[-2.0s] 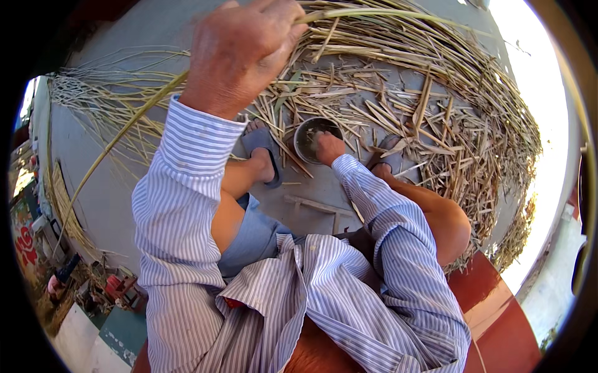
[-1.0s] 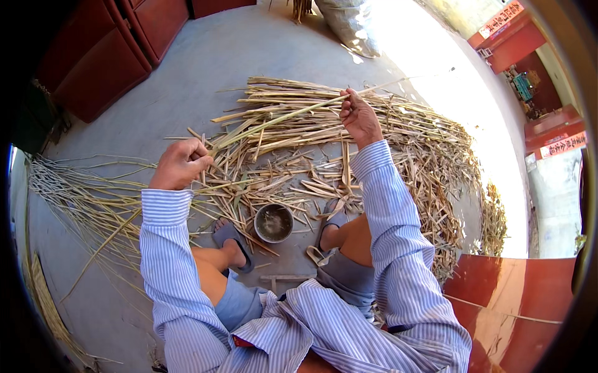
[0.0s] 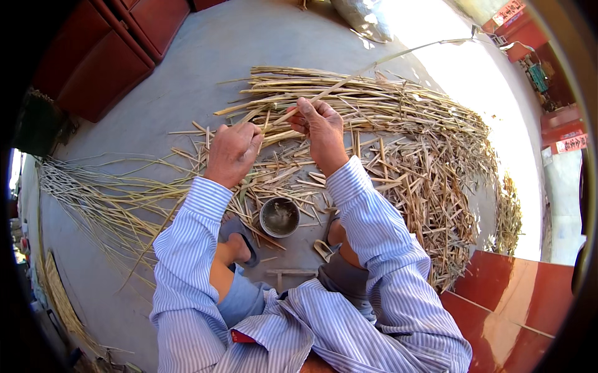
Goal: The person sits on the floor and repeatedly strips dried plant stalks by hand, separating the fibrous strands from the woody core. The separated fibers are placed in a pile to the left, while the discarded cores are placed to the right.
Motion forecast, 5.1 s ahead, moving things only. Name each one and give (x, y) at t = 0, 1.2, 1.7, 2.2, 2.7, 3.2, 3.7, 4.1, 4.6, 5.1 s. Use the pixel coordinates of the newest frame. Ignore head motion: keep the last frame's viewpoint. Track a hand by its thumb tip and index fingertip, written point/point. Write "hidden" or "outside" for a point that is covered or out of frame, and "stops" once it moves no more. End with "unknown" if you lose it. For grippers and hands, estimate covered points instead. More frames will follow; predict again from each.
thin green-yellow plant stalk: (267, 127) (251, 130) (246, 125) (268, 126) (250, 135) (267, 136) (260, 144) (264, 140) (266, 132) (272, 137)
left hand: (264, 135)/(257, 136) (239, 139)/(230, 142) (238, 130)/(226, 134) (261, 137)/(249, 139) (239, 147)/(227, 146) (259, 141)/(251, 139) (248, 152)/(241, 149) (255, 146)/(246, 145) (256, 136)/(246, 137) (264, 143)/(253, 143)
right hand: (304, 99)/(299, 105) (358, 84)/(351, 82) (369, 93)/(355, 105) (332, 94)/(323, 89) (393, 89)/(390, 93) (380, 92)/(377, 92) (388, 93)/(384, 93) (395, 98)/(393, 107) (423, 105)/(420, 119) (382, 98)/(373, 99)

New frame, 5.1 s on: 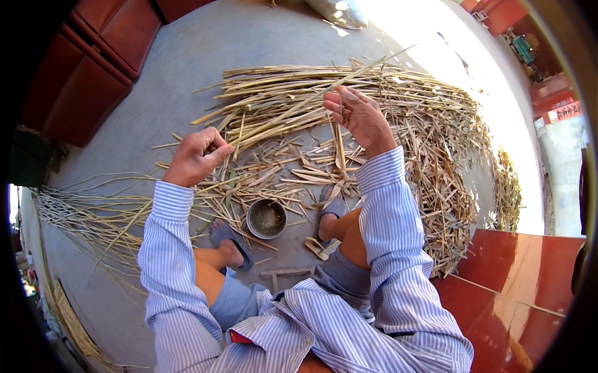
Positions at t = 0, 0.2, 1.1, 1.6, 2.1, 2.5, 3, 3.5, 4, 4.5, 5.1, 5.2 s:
thin green-yellow plant stalk: (237, 141) (224, 149) (244, 130) (252, 125) (233, 124) (244, 123) (237, 127) (251, 130) (239, 136) (250, 126) (257, 131) (260, 131)
left hand: (230, 148)/(220, 150) (214, 159)/(206, 161) (241, 137)/(235, 135) (247, 130)/(244, 129) (166, 99)/(171, 104) (241, 126)/(231, 118) (227, 137)/(218, 139) (249, 138)/(240, 134) (236, 140)/(227, 143) (244, 135)/(235, 136) (250, 140)/(240, 141) (253, 142)/(243, 143)
right hand: (350, 85)/(341, 86) (349, 79)/(344, 83) (308, 88)/(301, 89) (296, 94)/(293, 98) (306, 93)/(300, 97) (303, 94)/(298, 97) (330, 80)/(325, 87) (304, 87)/(299, 94) (344, 82)/(344, 89) (313, 97)/(307, 98) (307, 95)/(301, 98) (308, 95)/(306, 102)

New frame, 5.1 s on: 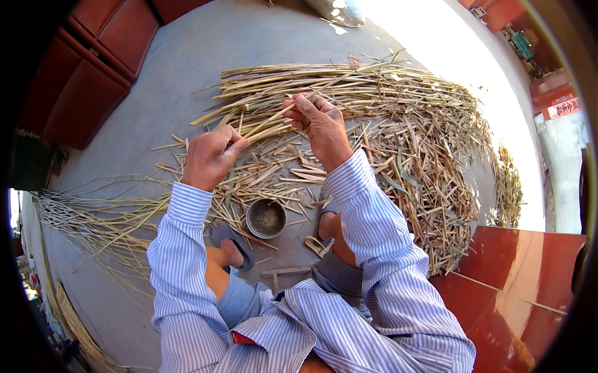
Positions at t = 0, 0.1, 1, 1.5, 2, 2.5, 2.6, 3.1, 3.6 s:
thin green-yellow plant stalk: (252, 132) (255, 133) (250, 142) (250, 139) (234, 153) (236, 152) (235, 154) (224, 148) (228, 156)
left hand: (245, 142)/(236, 143) (248, 144)/(239, 145) (235, 156)/(227, 158) (238, 152)/(229, 153) (208, 168)/(198, 174) (209, 171)/(202, 172) (211, 171)/(204, 172) (200, 163)/(192, 171) (202, 170)/(192, 177)
right hand: (302, 95)/(295, 99) (302, 95)/(301, 102) (355, 85)/(348, 81) (354, 82)/(352, 88) (438, 111)/(431, 112) (381, 88)/(374, 91) (380, 89)/(374, 93) (377, 91)/(371, 89) (408, 110)/(402, 113)

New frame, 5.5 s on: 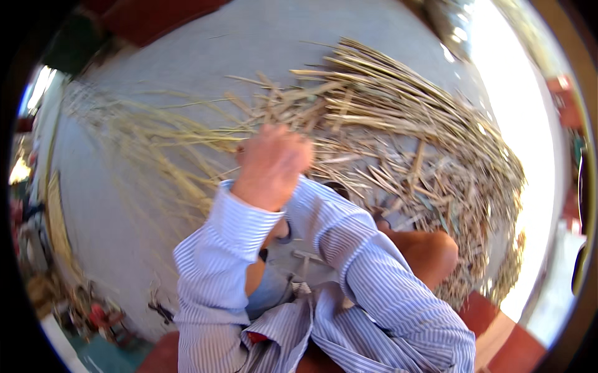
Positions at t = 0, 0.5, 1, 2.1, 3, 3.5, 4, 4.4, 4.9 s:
thin green-yellow plant stalk: (192, 140) (285, 134) (285, 134) hidden hidden hidden hidden hidden hidden
thick yellow plant stalk: hidden (392, 133) (390, 141) (442, 140) (444, 130) (459, 134) (470, 144) (474, 160) (456, 136)
left hand: (292, 166)/(285, 159) (311, 181)/(312, 164) (317, 178)/(321, 160) (385, 133)/(375, 127) (396, 121)/(392, 111) (404, 125)/(389, 114) (399, 148)/(387, 144) (370, 146)/(371, 137) (306, 102)/(295, 97)
right hand: (228, 152)/(228, 153) (381, 134)/(385, 141) (385, 134)/(384, 136) (435, 127)/(425, 129) (456, 131)/(447, 132) (444, 120)/(430, 123) (462, 127)/(454, 127) (447, 142)/(455, 142) (472, 134)/(464, 141)

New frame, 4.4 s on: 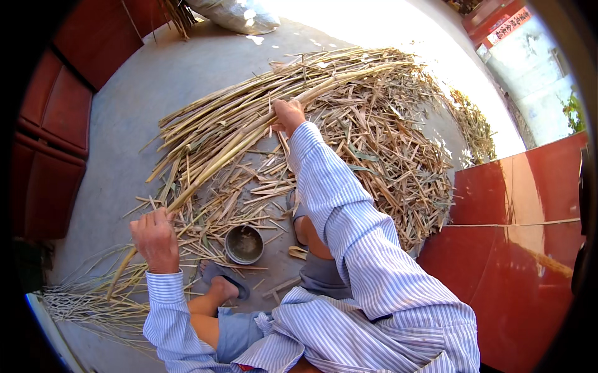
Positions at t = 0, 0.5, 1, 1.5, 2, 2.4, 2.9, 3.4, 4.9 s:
thick yellow plant stalk: (278, 114) (230, 126) (207, 132) (208, 131) (194, 132) (204, 133) (202, 134) (203, 136) (221, 134)
left hand: (170, 214)/(163, 210) (130, 224)/(122, 229) (102, 240)/(94, 241) (160, 184)/(149, 189) (147, 181)/(136, 187) (125, 204)/(113, 214) (174, 174)/(161, 179) (168, 169)/(157, 171) (163, 183)/(151, 188)
right hand: (266, 118)/(273, 111) (265, 95)/(267, 106) (255, 93)/(246, 95) (214, 121)/(207, 130) (204, 152)/(200, 159) (292, 92)/(277, 99) (225, 111)/(215, 117) (233, 111)/(231, 120) (247, 103)/(242, 111)

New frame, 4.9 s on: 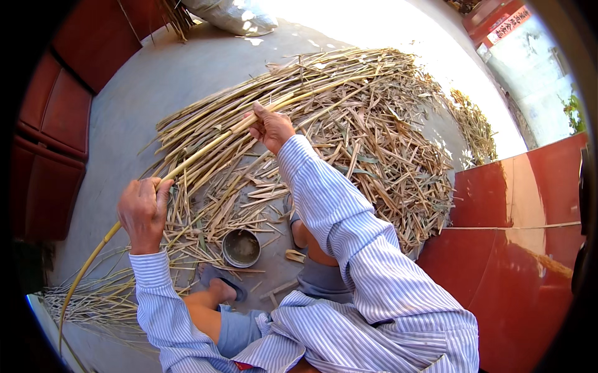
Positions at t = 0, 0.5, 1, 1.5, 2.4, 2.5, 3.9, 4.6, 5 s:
thick yellow plant stalk: (229, 133) (204, 151) (190, 158) (186, 149) (195, 153) (193, 155) (198, 160) (187, 181) (185, 177)
left hand: (168, 181)/(156, 185) (167, 187)/(155, 186) (159, 183)/(152, 190) (119, 211)/(111, 214) (176, 179)/(167, 187) (176, 183)/(166, 189) (171, 195)/(158, 204) (162, 213)/(156, 220) (168, 205)/(160, 213)
right hand: (258, 103)/(253, 110) (217, 130)/(212, 140) (231, 121)/(222, 125) (304, 84)/(295, 90) (239, 106)/(236, 112) (247, 100)/(244, 107) (266, 88)/(263, 96) (306, 77)/(299, 83) (246, 101)/(239, 105)

